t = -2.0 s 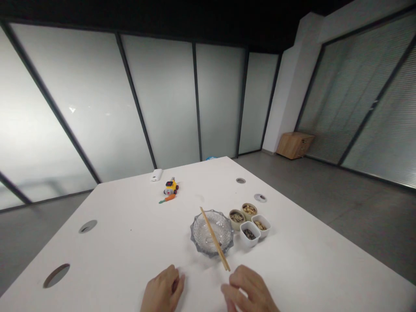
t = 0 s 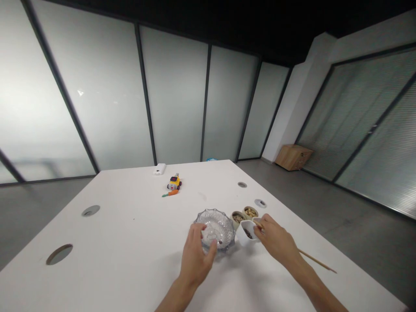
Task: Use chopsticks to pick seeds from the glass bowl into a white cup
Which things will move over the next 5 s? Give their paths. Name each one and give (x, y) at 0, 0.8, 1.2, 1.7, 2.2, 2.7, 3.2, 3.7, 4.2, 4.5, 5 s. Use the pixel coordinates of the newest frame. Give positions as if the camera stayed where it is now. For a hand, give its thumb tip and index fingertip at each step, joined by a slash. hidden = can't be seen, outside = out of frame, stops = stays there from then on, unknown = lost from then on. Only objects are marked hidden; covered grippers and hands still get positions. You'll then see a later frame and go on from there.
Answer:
pair of wooden chopsticks: (300, 250) (267, 225) (263, 218) (247, 202) (236, 199) (290, 234) (318, 271) (324, 241) (293, 223) (281, 215) (263, 204)
white square plastic cup: (246, 231) (207, 219) (205, 218) (210, 227) (204, 223) (193, 230) (248, 275) (256, 273) stops
white square plastic cup: (258, 226) (223, 217) (226, 217) (218, 219) (213, 218) (246, 226) (273, 242) (273, 248) stops
round olive ceramic cup: (238, 218) (238, 218) (238, 218) (238, 218) (238, 218) (238, 218) (238, 218) (238, 218) (240, 219) (231, 202) (205, 216)
round olive ceramic cup: (250, 213) (250, 213) (250, 213) (250, 213) (250, 213) (250, 213) (250, 213) (250, 213) (251, 214) (260, 204) (233, 211)
left hand: (213, 240)/(208, 228) (214, 218)/(211, 212) (210, 228)/(207, 217) (198, 228)/(209, 221) (190, 224)/(201, 218) (195, 238)/(192, 223) (246, 292)/(242, 264) (240, 234)/(233, 216) (241, 227)/(236, 216) (235, 209)/(229, 196) (200, 220)/(207, 214)
right hand: (256, 224)/(257, 234) (217, 222)/(219, 223) (225, 227)/(225, 217) (227, 223)/(221, 220) (220, 219)/(220, 223) (245, 235)/(241, 212) (269, 246)/(271, 233) (267, 224)/(262, 206) (252, 223)/(241, 206) (257, 213)/(255, 199) (237, 217)/(228, 205)

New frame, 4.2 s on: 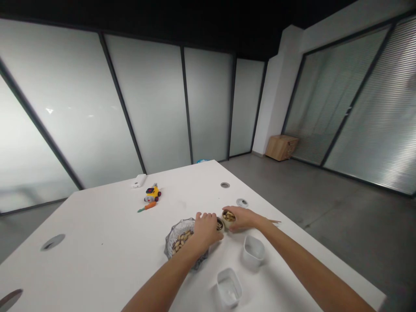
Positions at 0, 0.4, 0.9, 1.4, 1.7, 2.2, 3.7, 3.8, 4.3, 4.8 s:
glass bowl: (183, 242) (183, 242) (183, 242) (183, 242) (183, 242) (183, 242) (99, 284) (71, 301) (77, 296) (70, 300)
pair of wooden chopsticks: (273, 221) (259, 215) (239, 207) (217, 206) (227, 202) hidden hidden hidden (190, 254) (189, 253)
white square plastic cup: (254, 251) (254, 251) (254, 251) (254, 251) (254, 251) (254, 251) (254, 248) (230, 250) (137, 257) (138, 259)
round olive ceramic cup: (219, 225) (206, 209) (179, 229) (177, 227) (172, 225) (207, 214) (213, 226) stops
round olive ceramic cup: (229, 218) (236, 207) (203, 221) (187, 225) (192, 224) (232, 212) (228, 222) stops
left hand: (220, 234)/(216, 222) (210, 217)/(205, 202) (175, 234)/(183, 226) (172, 229)/(181, 223) (169, 234)/(177, 221) (214, 220)/(204, 210) (151, 262)/(152, 249) (131, 271)/(133, 256) outside/(61, 298) outside/(48, 302)
right hand: (233, 227)/(222, 210) (237, 216)/(235, 201) (213, 225)/(204, 213) (194, 223)/(189, 223) (203, 223)/(193, 216) (235, 221)/(232, 206) (251, 247)/(256, 235) unknown

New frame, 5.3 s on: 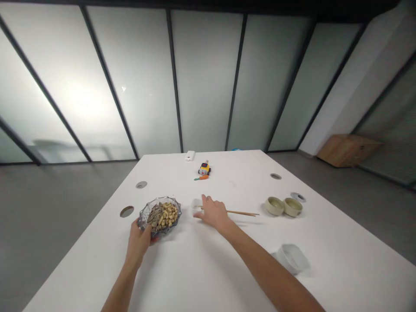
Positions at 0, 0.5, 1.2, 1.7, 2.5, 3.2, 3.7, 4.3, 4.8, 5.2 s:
pair of wooden chopsticks: (229, 211) (240, 214) (256, 218) (326, 235) (261, 241) (238, 229) (253, 221) (235, 230) (175, 210) (169, 216)
white square plastic cup: (292, 259) (292, 255) (212, 209) (210, 204) (208, 196) stops
white square plastic cup: (198, 207) (195, 198) stops
round olive ceramic cup: (274, 206) (274, 206) (274, 206) (273, 206) (218, 231) (195, 219) stops
right hand: (196, 215)/(203, 199) (284, 256)/(285, 243) (218, 211)/(224, 193) (281, 200)/(285, 201) (228, 224)/(228, 226) (204, 209)/(208, 209) (239, 215)/(236, 219) (260, 214)/(252, 224) (177, 226)/(176, 230) (172, 241)/(166, 230)

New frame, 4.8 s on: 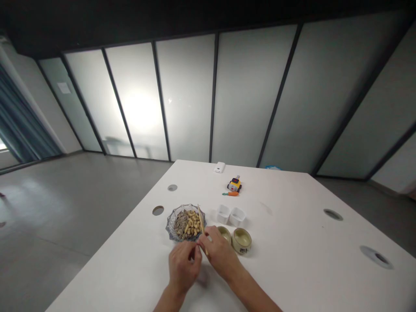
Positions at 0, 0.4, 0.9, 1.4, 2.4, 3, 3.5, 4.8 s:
pair of wooden chopsticks: (202, 224) (194, 227) (200, 225) stops
left hand: (195, 246)/(196, 255) (174, 228)/(167, 224) (175, 228)/(171, 225) outside/(232, 297) (223, 303)/(230, 285) (223, 300)/(229, 283) stops
right hand: (202, 241)/(201, 245) (195, 254)/(191, 241) (230, 285)/(221, 273) outside/(231, 293) (245, 304)/(236, 291) (244, 300)/(237, 292) (245, 299)/(238, 292) (242, 306)/(233, 300)

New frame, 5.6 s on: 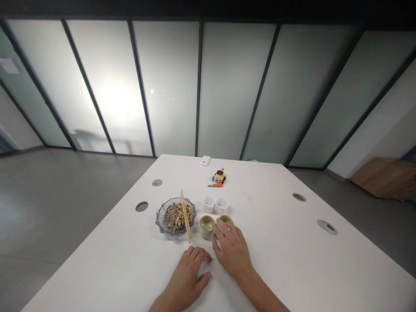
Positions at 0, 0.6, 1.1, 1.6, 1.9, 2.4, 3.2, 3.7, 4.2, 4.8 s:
glass bowl: (176, 217) (176, 217) (176, 217) (174, 219) (179, 219) (183, 216) (198, 237) (239, 266) (250, 244) (248, 233)
pair of wooden chopsticks: (186, 217) (186, 217) (186, 217) (184, 218) (189, 219) (192, 216) (208, 237) (252, 269) (261, 250) (258, 239)
white square plastic cup: (222, 205) (222, 205) (222, 205) (222, 205) (222, 205) (222, 205) (222, 205) (222, 205) (222, 205) (211, 212)
white square plastic cup: (209, 205) (209, 205) (209, 205) (209, 205) (209, 205) (209, 205) (209, 205) (209, 205) (209, 205) (198, 205)
round olive ceramic cup: (207, 227) (207, 225) (207, 230) (185, 270) (153, 279) (159, 268) hidden hidden (158, 216) (158, 216)
round olive ceramic cup: (226, 223) (225, 222) (227, 227) (209, 260) (182, 270) (176, 266) (153, 237) (170, 215) (178, 211) (178, 211)
left hand: (206, 277)/(211, 265) (205, 277)/(211, 266) (166, 226)/(162, 228) (165, 222)/(162, 215) (171, 218)/(168, 215) (172, 287)/(172, 261) (150, 245)/(150, 237) (166, 221)/(166, 214) (201, 211)/(200, 201) (206, 215)/(207, 215)
right hand: (216, 238)/(211, 226) (208, 236)/(208, 229) (210, 240)/(210, 236) (179, 290)/(184, 274) (145, 301)/(154, 280) (204, 224)/(207, 220) (213, 241)/(213, 249) (257, 270)/(254, 277) (266, 252)/(262, 255) (261, 240)/(261, 244)

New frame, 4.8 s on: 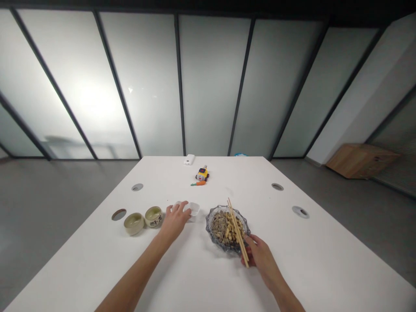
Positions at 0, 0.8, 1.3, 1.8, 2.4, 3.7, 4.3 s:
pair of wooden chopsticks: (238, 232) (236, 230) (235, 229) (234, 228) (267, 235) (254, 238) (258, 239)
white square plastic cup: (192, 211) (191, 233) (192, 226) (192, 226) (194, 227) (196, 232) (198, 234)
white square plastic cup: (179, 206) (171, 216) stops
left hand: (187, 215)/(189, 215) (187, 241)/(190, 238) (207, 249)/(207, 244) (210, 247)/(217, 241) (196, 233)/(190, 218) (198, 240)/(194, 223) (198, 244)/(196, 222)
right hand: (241, 234)/(242, 237) (239, 232)/(239, 235) (256, 236)/(238, 228) (233, 229)/(234, 235) (262, 228)/(254, 231) (252, 231)/(247, 234) (257, 233)/(249, 233)

